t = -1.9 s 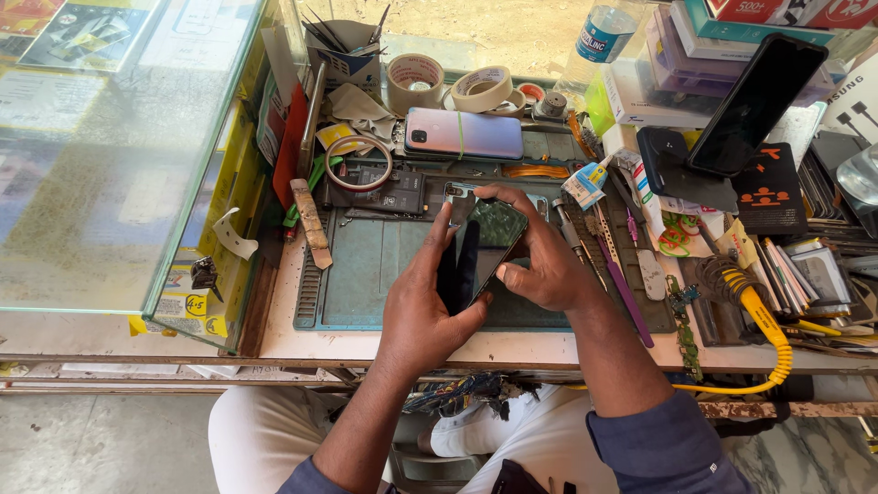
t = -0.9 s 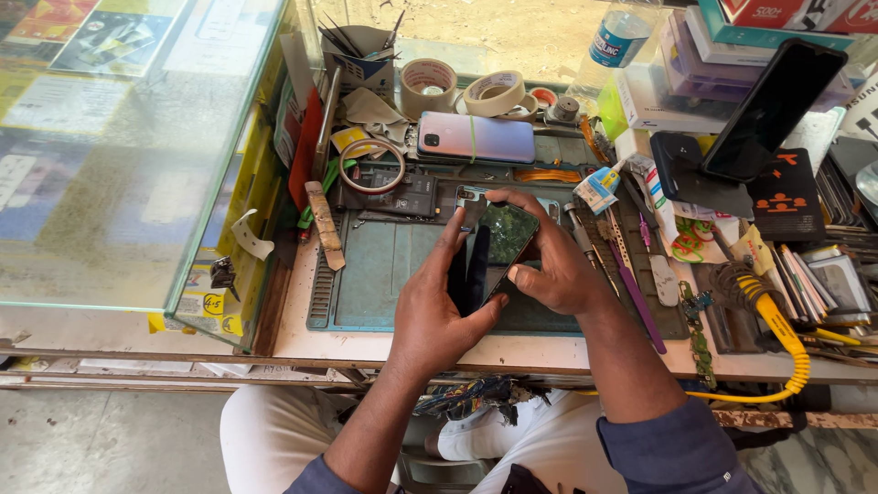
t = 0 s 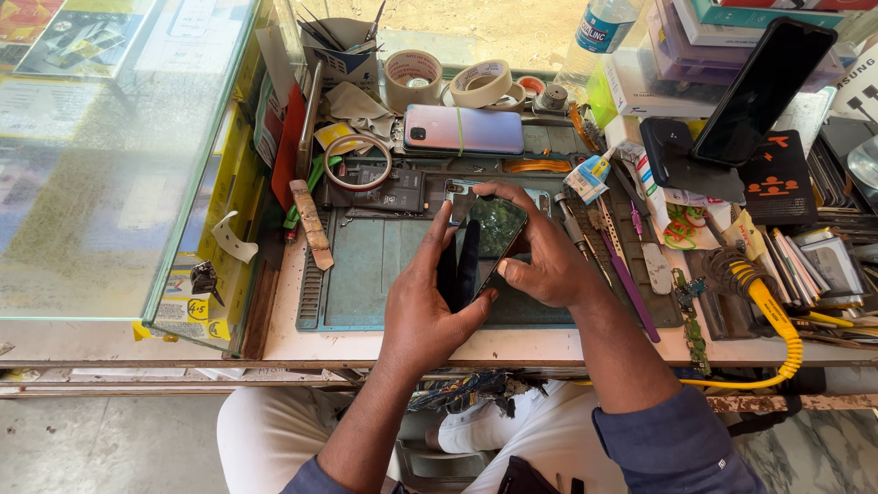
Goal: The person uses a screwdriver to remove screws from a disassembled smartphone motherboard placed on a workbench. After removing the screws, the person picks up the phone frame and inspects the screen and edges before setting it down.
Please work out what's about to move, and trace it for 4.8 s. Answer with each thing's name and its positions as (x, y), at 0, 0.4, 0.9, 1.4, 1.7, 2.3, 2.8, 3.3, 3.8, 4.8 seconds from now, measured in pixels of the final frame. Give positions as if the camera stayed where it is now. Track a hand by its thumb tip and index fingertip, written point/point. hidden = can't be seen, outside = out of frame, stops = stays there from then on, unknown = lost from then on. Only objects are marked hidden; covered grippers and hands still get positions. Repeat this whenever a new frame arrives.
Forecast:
black smartphone with glossy screen: (480, 254) (481, 254) (481, 253) (482, 253) (482, 253) (483, 253) (485, 258) (484, 259) (483, 259) (464, 286)
left hand: (491, 299)/(443, 199) (492, 300)/(443, 199) (491, 299)/(443, 198) (492, 298)/(443, 196) (491, 300)/(444, 196) (488, 300)/(443, 198) (483, 312)/(433, 204) (481, 310)/(433, 201) (480, 309)/(435, 202) (473, 316)/(437, 183)
right hand: (501, 267)/(482, 190) (502, 267)/(482, 190) (502, 266)/(485, 190) (502, 266)/(483, 190) (501, 265)/(483, 190) (506, 272)/(484, 189) (513, 284)/(492, 194) (510, 283)/(491, 194) (506, 282)/(489, 194) (519, 375)/(446, 276)

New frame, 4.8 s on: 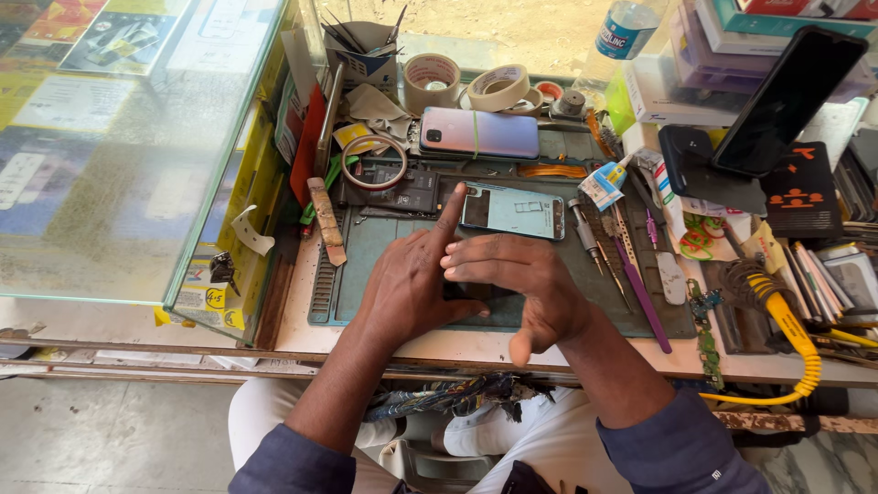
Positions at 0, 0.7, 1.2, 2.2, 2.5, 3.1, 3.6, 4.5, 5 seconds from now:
black smartphone with glossy screen: (475, 284) (476, 282) (479, 272) (451, 251) (448, 240) (456, 245) stops
left hand: (484, 315)/(451, 183) (479, 310)/(445, 185) (482, 298)/(436, 178) (460, 265)/(397, 183) (466, 255)/(374, 180) (463, 263)/(375, 184) (463, 269)/(370, 185) stops
right hand: (523, 372)/(457, 274) (532, 367)/(460, 269) (476, 351)/(464, 246) (504, 250)/(456, 235) (496, 256)/(452, 220) (482, 283)/(450, 222) (479, 290)/(453, 220) stops

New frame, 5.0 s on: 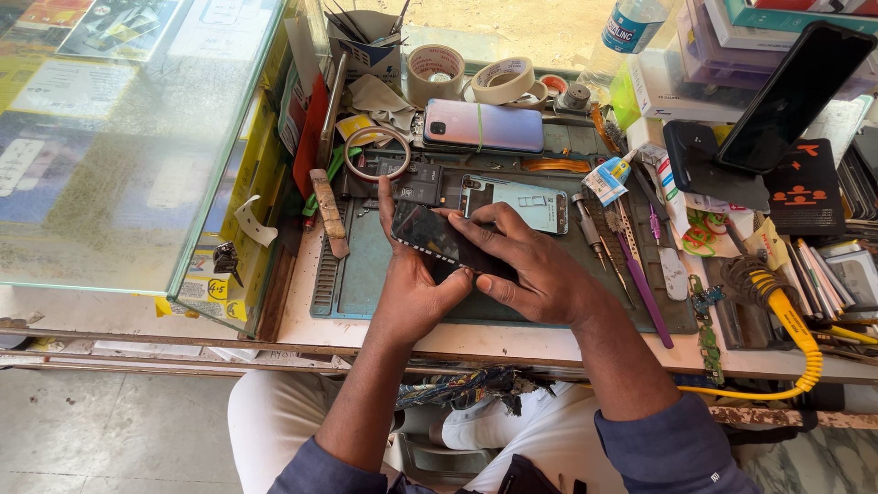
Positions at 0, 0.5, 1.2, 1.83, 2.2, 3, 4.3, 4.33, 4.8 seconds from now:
left hand: (464, 268)/(372, 181) (460, 271)/(374, 182) (462, 270)/(371, 183) (462, 272)/(372, 182) (460, 274)/(378, 181) (471, 281)/(384, 182) (473, 285)/(400, 182) (472, 285)/(398, 183) (479, 283)/(404, 182)
right hand: (479, 289)/(451, 213) (473, 291)/(450, 216) (475, 291)/(450, 216) (472, 291)/(447, 221) (471, 293)/(445, 224) (478, 297)/(447, 241) (476, 350)/(444, 228) (477, 349)/(444, 228) (468, 349)/(438, 228)

